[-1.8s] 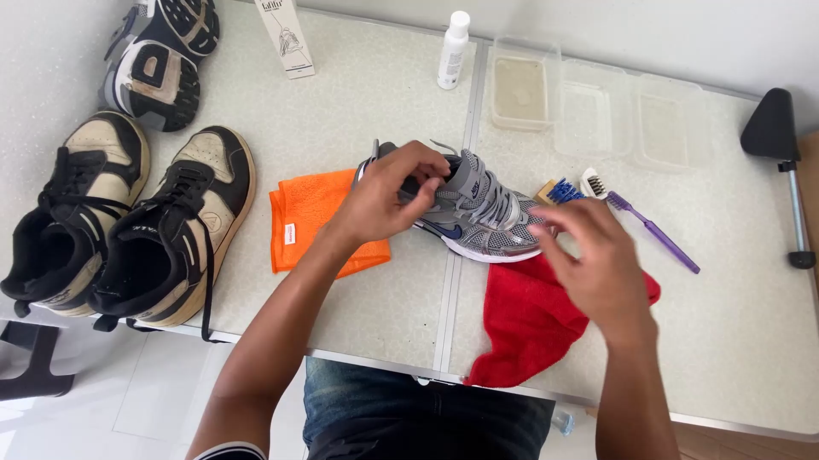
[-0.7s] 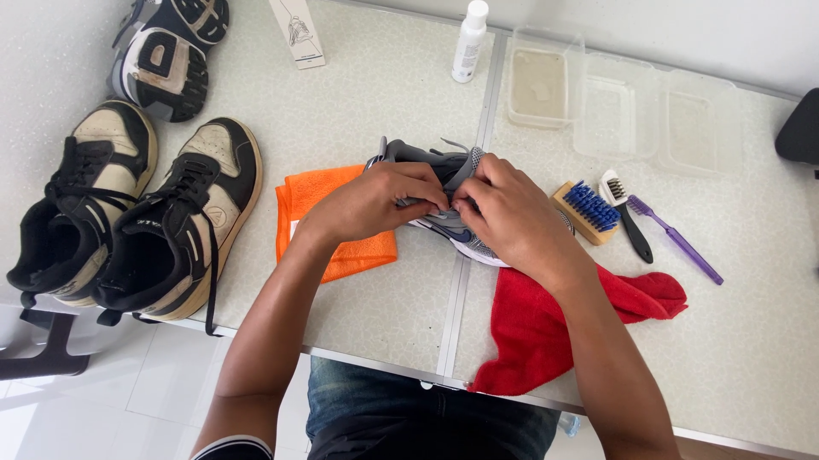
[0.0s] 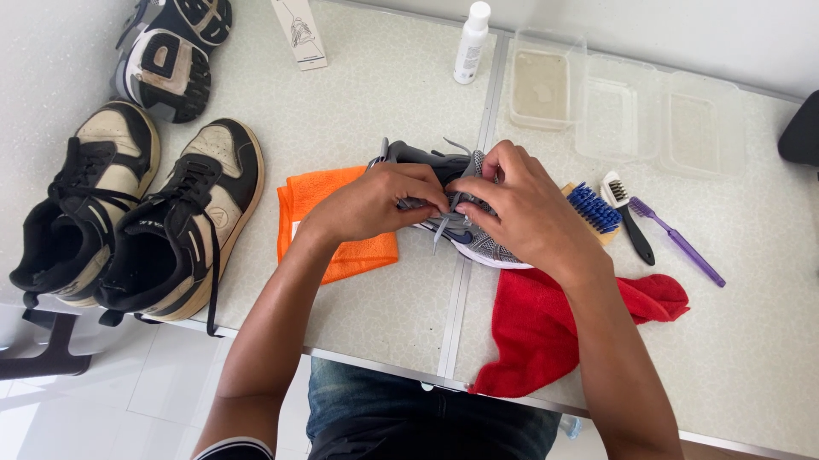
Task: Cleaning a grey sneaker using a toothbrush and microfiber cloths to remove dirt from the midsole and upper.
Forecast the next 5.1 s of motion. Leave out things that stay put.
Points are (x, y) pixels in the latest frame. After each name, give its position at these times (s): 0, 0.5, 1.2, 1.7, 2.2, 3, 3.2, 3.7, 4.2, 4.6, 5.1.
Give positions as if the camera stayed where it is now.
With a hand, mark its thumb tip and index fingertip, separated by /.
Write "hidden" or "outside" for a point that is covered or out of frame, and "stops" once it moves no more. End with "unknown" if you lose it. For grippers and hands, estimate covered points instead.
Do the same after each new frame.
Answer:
grey running sneaker: (457, 207) (458, 207) (462, 206) (474, 211) stops
grey shoelace: (454, 207) (474, 199) (480, 197) (504, 202) (495, 206) (494, 206) (503, 206) (499, 209) (501, 206) (504, 194) (510, 190)
left hand: (434, 215)/(451, 211) (434, 217)/(450, 212) (433, 221)/(448, 213) (473, 180)/(472, 169) (465, 178)/(478, 173) (464, 186)/(477, 178) (465, 224)/(480, 185) (464, 188)/(469, 181) (464, 190)/(469, 183) (465, 193)/(471, 185) (463, 198)/(464, 192)
right hand: (463, 208)/(462, 192) (481, 164)/(483, 167) (474, 161)/(472, 161) (506, 161)/(497, 147) (494, 180)/(489, 172) (496, 171)/(484, 159) (506, 161)/(493, 143) (496, 189)/(485, 159) (500, 184)/(502, 160) (514, 152)/(522, 137) (518, 151)/(521, 127)

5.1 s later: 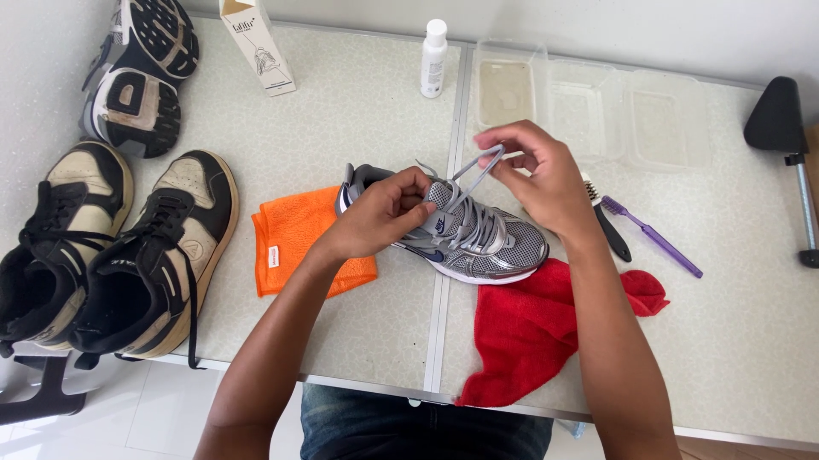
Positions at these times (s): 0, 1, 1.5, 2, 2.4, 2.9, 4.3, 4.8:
grey shoelace: (475, 202) (470, 228) (467, 231) (464, 234) (466, 233) (466, 235) (457, 241) (455, 244)
left hand: (431, 213)/(432, 207) (430, 211)/(417, 232) (424, 208)/(436, 182) (424, 203)/(430, 190) (426, 201)/(430, 191) (426, 201)/(428, 191) (423, 201)/(424, 191) (418, 196)/(426, 188)
right hand: (478, 163)/(479, 140) (455, 222)/(468, 125) (486, 242)/(466, 146) (476, 241)/(458, 152) (470, 215)/(462, 130) (467, 216)/(456, 138) (466, 237)/(465, 229) (445, 209)/(451, 205)

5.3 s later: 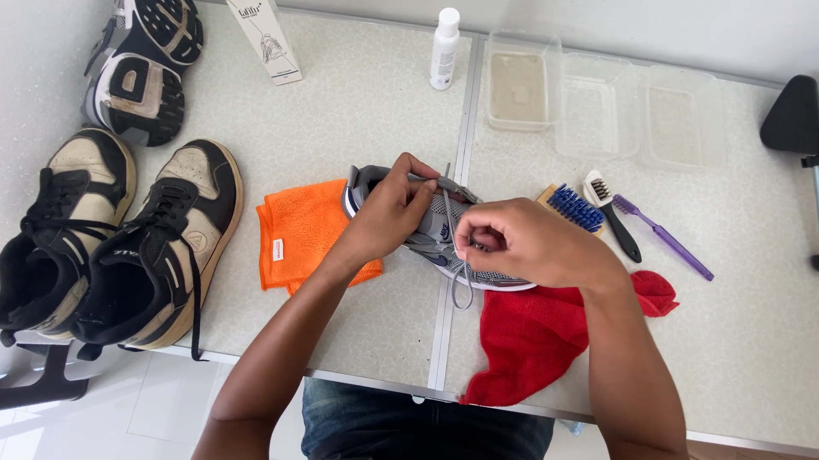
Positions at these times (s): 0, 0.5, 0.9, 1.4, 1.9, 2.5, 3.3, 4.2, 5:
grey running sneaker: (444, 230) (445, 230) (447, 228) (448, 228) (444, 223) (447, 222) (450, 225) (451, 246) (460, 248)
grey shoelace: (461, 247) (463, 244) (473, 239) (467, 257) (461, 249) (466, 224) (478, 245) (490, 271) (486, 260)
left hand: (427, 194)/(435, 186) (429, 193)/(435, 184) (428, 184)/(436, 171) (433, 221)/(451, 169) (436, 202)/(441, 153) (435, 198)/(436, 151) (441, 202)/(444, 157) (500, 226)/(521, 171) (458, 228)/(461, 227)
right hand: (465, 256)/(478, 261) (449, 210)/(462, 220) (471, 218)/(477, 219) (453, 238)/(461, 241) (440, 258)/(446, 260) (446, 303)/(435, 294) (494, 244)/(485, 215) (486, 268)/(498, 214) (534, 215)/(499, 206)

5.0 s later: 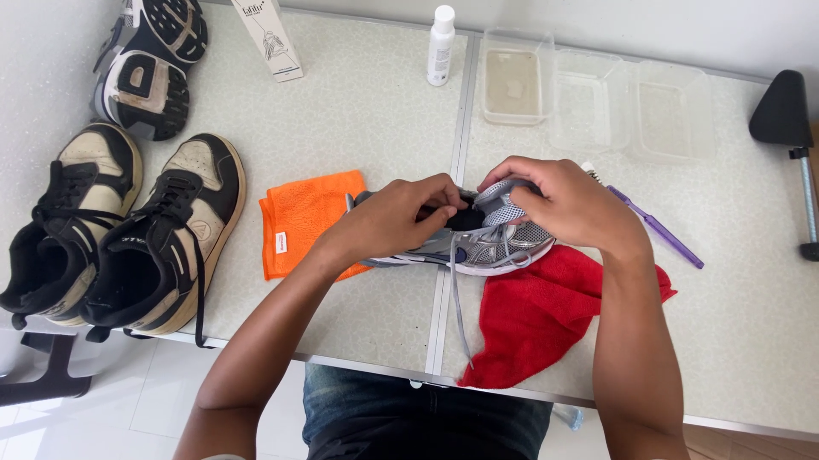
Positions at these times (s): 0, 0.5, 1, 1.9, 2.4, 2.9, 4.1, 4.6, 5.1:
grey running sneaker: (454, 233) (447, 222) (420, 185) (421, 194) (419, 194) (416, 193) (418, 193) (416, 193) (419, 208)
grey shoelace: (479, 243) (478, 243) (463, 205) (451, 192) (454, 183) (457, 178) (453, 179) (473, 152) (477, 200)
left hand: (452, 212)/(455, 212) (453, 242)/(448, 238) (445, 201)/(437, 200) (422, 171)/(413, 160) (424, 175)/(411, 158) (422, 176)/(414, 156) (421, 176)/(415, 155) (421, 177)/(413, 154) (428, 185)/(419, 205)
right hand: (525, 200)/(492, 192) (496, 177)/(486, 163) (482, 155)/(478, 115) (458, 191)/(452, 173) (469, 174)/(470, 170) (471, 172)/(475, 163) (445, 199)/(451, 192) (532, 133)/(541, 137) (507, 138)/(481, 143)

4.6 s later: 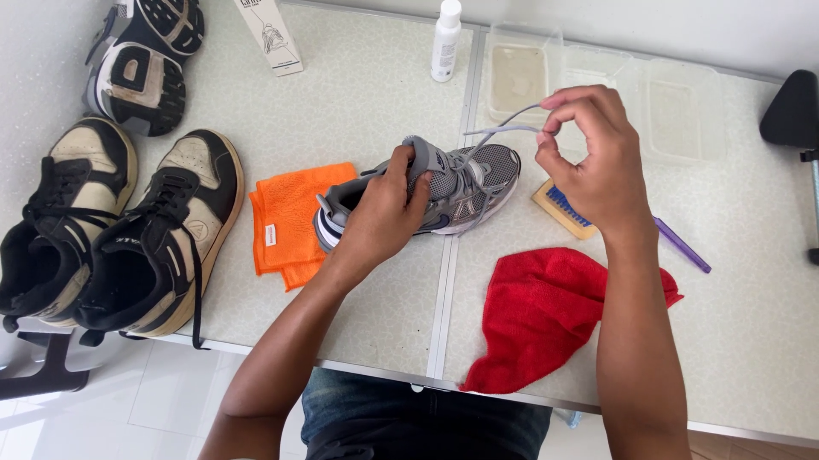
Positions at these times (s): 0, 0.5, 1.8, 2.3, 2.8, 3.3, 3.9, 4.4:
grey running sneaker: (420, 194) (422, 210) (425, 160) stops
grey shoelace: (480, 153) (484, 204) (468, 190) (468, 191) (462, 185) (468, 179) (472, 167) (480, 161)
left hand: (425, 178)/(416, 154) (432, 186)/(422, 207) (428, 188)/(428, 215) (444, 192)/(440, 204) (417, 189)/(424, 213) (427, 191)/(430, 211) (428, 190)/(431, 209) (425, 185)/(417, 212)
right hand: (541, 134)/(551, 139) (517, 140)/(488, 144) (453, 177)/(463, 171) (462, 181)/(474, 180) (460, 192)/(464, 185) (485, 168)/(482, 148) (474, 186)/(469, 185) (530, 177)/(526, 100)

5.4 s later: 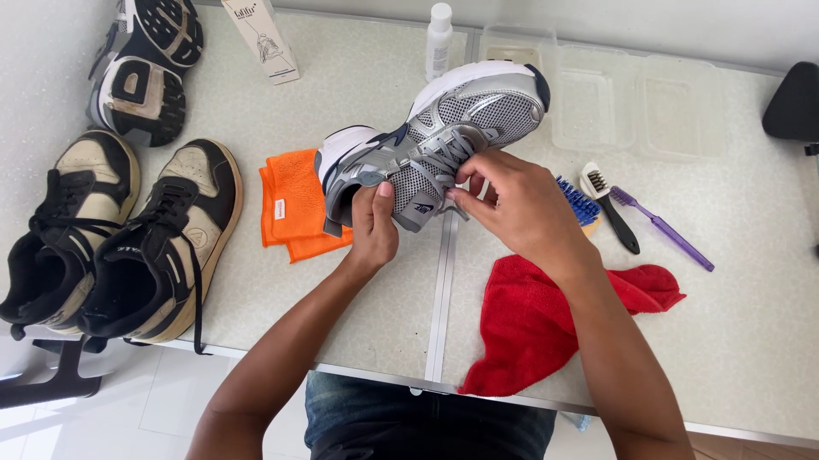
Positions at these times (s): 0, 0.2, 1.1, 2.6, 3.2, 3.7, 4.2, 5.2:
grey running sneaker: (429, 148) (428, 143) (422, 137) (419, 133) (428, 139) (441, 147) stops
grey shoelace: (448, 161) (442, 157) (435, 162) (463, 167) (440, 171) (447, 166) (448, 159) (442, 141)
left hand: (378, 184)/(396, 212) (377, 185)/(396, 210) (371, 180)/(389, 205) (424, 201)/(397, 157) (397, 177)/(401, 188) (442, 199)/(422, 153) (388, 167)/(382, 197) (335, 86)/(328, 87)
right hand: (457, 192)/(459, 179) (450, 187)/(454, 180) (456, 209)/(457, 211) (543, 210)/(523, 177) (505, 195)/(500, 174) (501, 131)/(537, 83) (503, 132)/(540, 89) (512, 127)/(540, 100)

